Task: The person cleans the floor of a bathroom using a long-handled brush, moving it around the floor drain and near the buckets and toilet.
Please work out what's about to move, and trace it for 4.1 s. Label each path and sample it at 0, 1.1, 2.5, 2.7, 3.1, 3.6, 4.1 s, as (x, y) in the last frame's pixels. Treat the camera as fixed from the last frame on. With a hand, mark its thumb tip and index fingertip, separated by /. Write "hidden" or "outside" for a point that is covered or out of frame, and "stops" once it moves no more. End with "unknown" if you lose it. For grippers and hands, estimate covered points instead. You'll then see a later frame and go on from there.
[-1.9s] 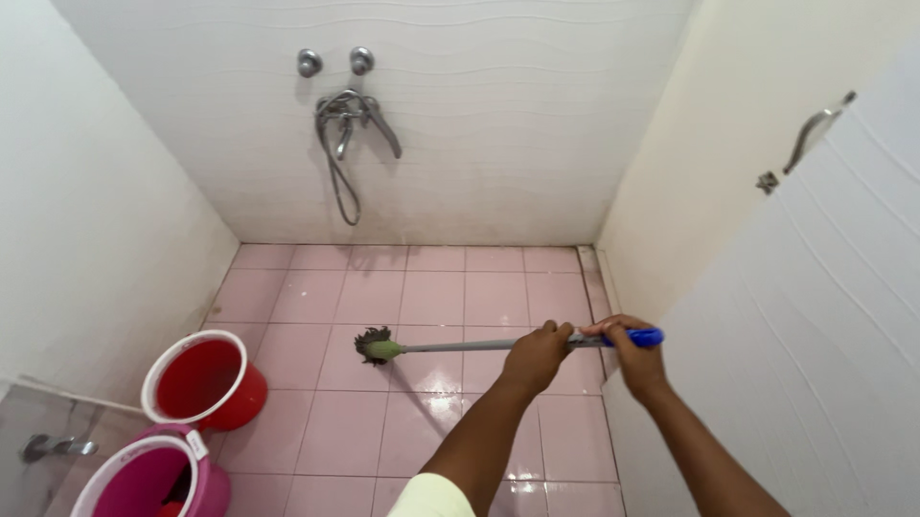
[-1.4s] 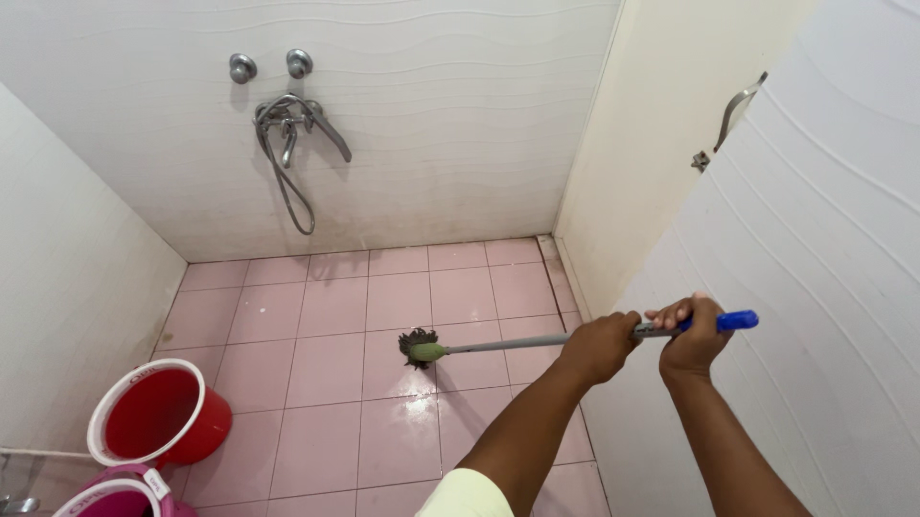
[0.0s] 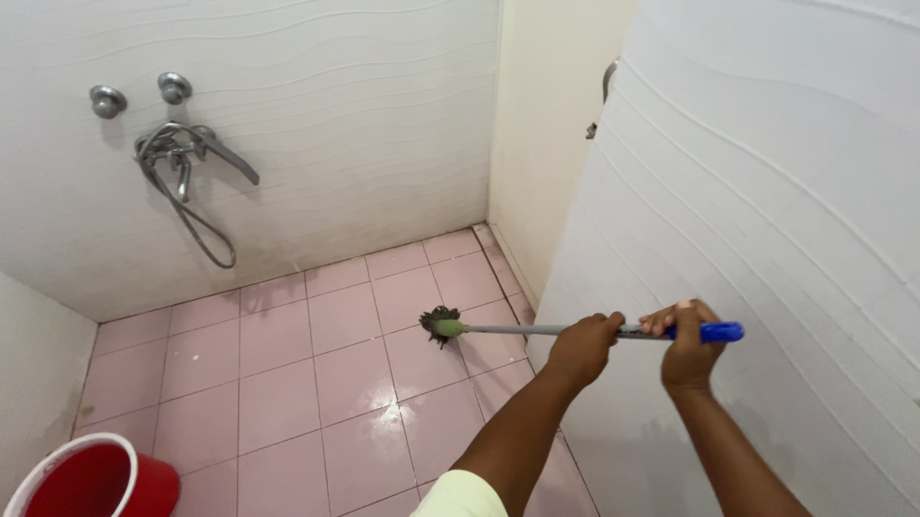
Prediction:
long-handled mop with grey shaft, green head and blue tip: (553, 330) (482, 292) (417, 285) (410, 285) (395, 279) (414, 275) (396, 267)
left hand: (606, 339)/(612, 334) (547, 306)/(534, 296) (481, 300)/(467, 296) (467, 303)/(457, 295) (440, 302)/(432, 294) (480, 283)/(462, 284) (442, 280)/(436, 277)
right hand: (682, 302)/(671, 321) (576, 264)/(561, 288) (493, 274)/(485, 286) (478, 278)/(471, 289) (433, 290)/(428, 296) (495, 247)/(484, 266) (441, 257)/(432, 266)

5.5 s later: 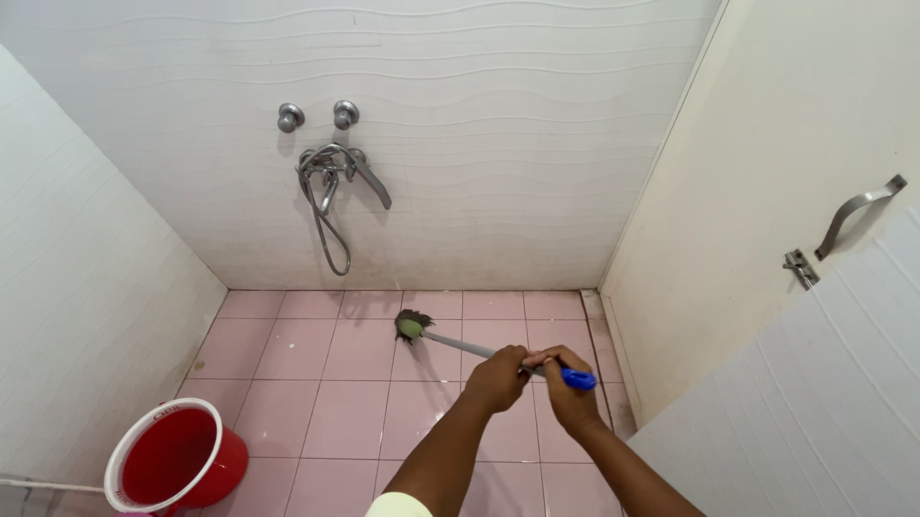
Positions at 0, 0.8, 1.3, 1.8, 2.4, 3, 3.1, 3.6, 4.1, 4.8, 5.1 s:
long-handled mop with grey shaft, green head and blue tip: (486, 352) (585, 373) (542, 357) (606, 373) (608, 344) (614, 336) (619, 344) (619, 343) (564, 328) (550, 302) (533, 293)
left hand: (528, 375)/(527, 364) (669, 386)/(657, 381) (593, 377)/(590, 374) (669, 397)/(669, 393) (641, 374)/(644, 369) (694, 365)/(674, 355) (707, 365)/(689, 361) (693, 368)/(681, 367) (611, 354)/(605, 346) (604, 315)/(596, 308) (575, 313)/(567, 305)
right hand: (547, 359)/(535, 364) (730, 353)/(722, 347) (634, 363)/(626, 355) (726, 386)/(718, 377) (678, 371)/(667, 365) (736, 335)/(717, 338) (762, 333)/(745, 335) (751, 348)/(737, 349) (652, 339)/(639, 335) (646, 287)/(634, 290) (602, 291)/(593, 296)

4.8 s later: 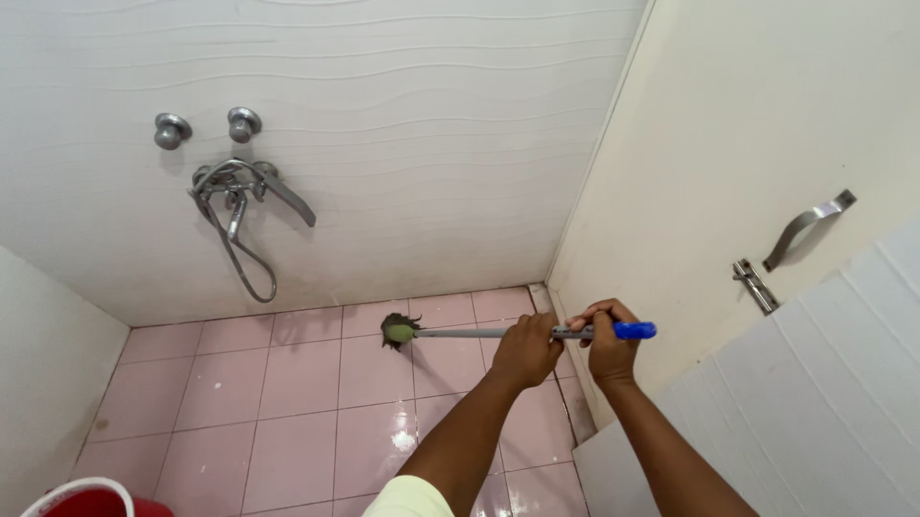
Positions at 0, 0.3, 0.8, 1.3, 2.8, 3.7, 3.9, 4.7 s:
long-handled mop with grey shaft, green head and blue tip: (502, 333) (483, 321) (509, 322) (472, 329) (377, 342) (409, 305) (419, 290) (409, 296)
left hand: (559, 342)/(550, 335) (528, 336)/(519, 329) (578, 305)/(560, 304) (520, 328)/(509, 324) (428, 340)/(416, 336) (469, 278)/(458, 293) (475, 272)/(460, 270) (463, 274)/(456, 280)
right hand: (600, 311)/(588, 316) (554, 315)/(546, 321) (602, 267)/(594, 275) (542, 297)/(535, 304) (430, 323)/(424, 330) (477, 258)/(470, 248) (485, 243)/(480, 239) (464, 245)/(466, 268)

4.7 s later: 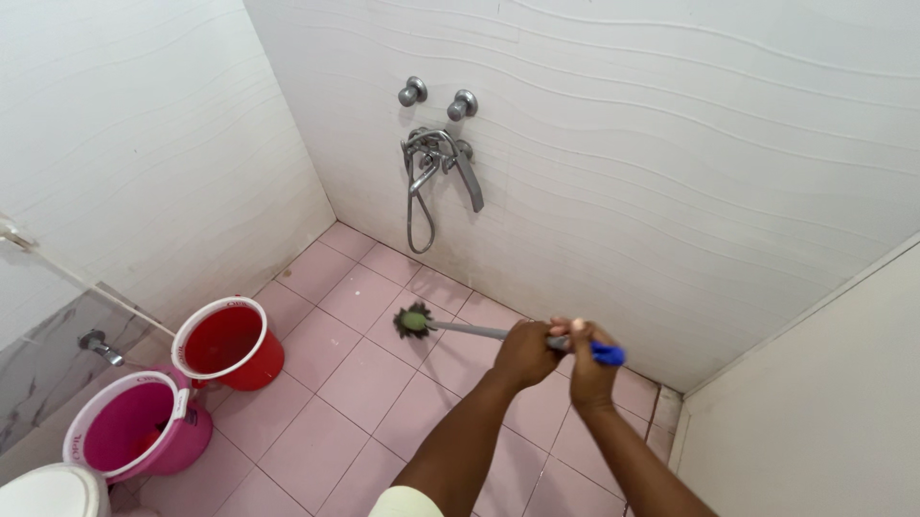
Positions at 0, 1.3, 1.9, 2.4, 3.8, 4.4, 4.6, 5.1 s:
long-handled mop with grey shaft, green head and blue tip: (499, 333) (467, 328) (430, 335) (417, 332) (389, 344) (371, 342) (357, 352) (318, 350)
left hand: (568, 346)/(558, 346) (535, 329)/(524, 333) (482, 356)/(477, 349) (480, 329)/(471, 335) (449, 357)/(443, 355) (440, 346)/(432, 336) (429, 348)/(421, 343) (371, 365)/(367, 357)
right hand: (580, 320)/(568, 344) (545, 295)/(534, 327) (481, 343)/(476, 360) (478, 305)/(474, 329) (447, 331)/(442, 351) (440, 316)/(437, 339) (435, 315)/(426, 338) (353, 360)/(355, 366)

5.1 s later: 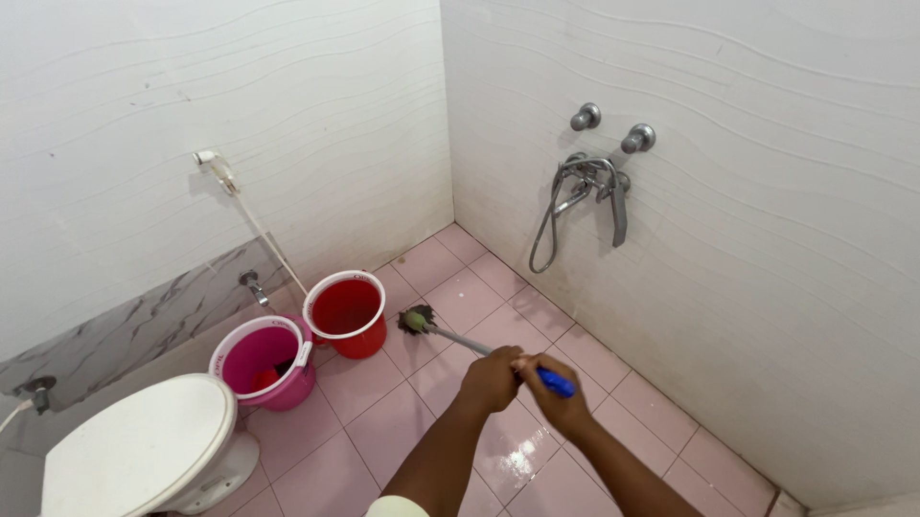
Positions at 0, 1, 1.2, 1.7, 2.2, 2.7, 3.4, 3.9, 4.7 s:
long-handled mop with grey shaft, green head and blue tip: (482, 348) (515, 356) (506, 355) (543, 357) (532, 366) (500, 374) (482, 386) (472, 375) (444, 378)
left hand: (523, 374)/(519, 365) (568, 367)/(559, 360) (548, 371)/(540, 361) (622, 350)/(605, 342) (593, 371)/(580, 365) (554, 381)/(542, 372) (538, 386)/(525, 382) (533, 362)/(518, 359) (499, 380)/(490, 367)
right hand: (521, 365)/(518, 371) (571, 349)/(562, 365) (550, 358)/(546, 370) (623, 313)/(617, 336) (602, 341)/(596, 364) (557, 358)/(555, 378) (535, 360)/(527, 376) (533, 327)/(536, 353) (512, 348)/(503, 368)

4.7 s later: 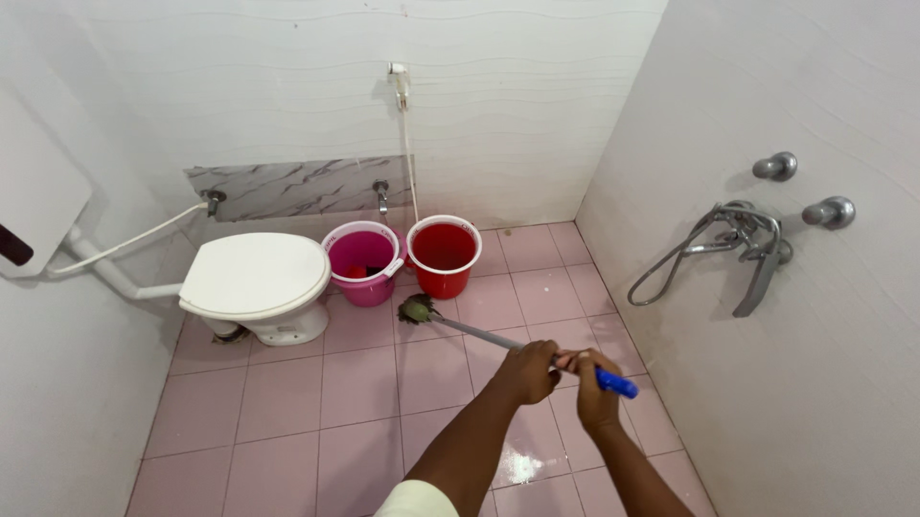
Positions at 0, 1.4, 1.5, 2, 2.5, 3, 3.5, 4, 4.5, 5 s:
long-handled mop with grey shaft, green head and blue tip: (509, 345) (468, 335) (473, 332) (502, 334) (449, 344) (459, 342) (416, 353) (428, 351) (392, 370) (362, 367)
left hand: (557, 375)/(554, 359) (518, 356)/(511, 349) (532, 347)/(519, 341) (569, 337)/(558, 333) (489, 366)/(485, 354) (526, 340)/(513, 334) (466, 366)/(460, 358) (506, 344)/(485, 336) (458, 373)/(446, 364) (411, 373)/(407, 360)
right hand: (586, 353)/(567, 366) (530, 333)/(521, 353) (547, 323)/(538, 345) (593, 301)/(585, 324) (504, 342)/(497, 358) (540, 300)/(538, 327) (480, 341)/(477, 363) (516, 298)/(508, 312) (468, 342)/(461, 358) (417, 356)/(413, 358)

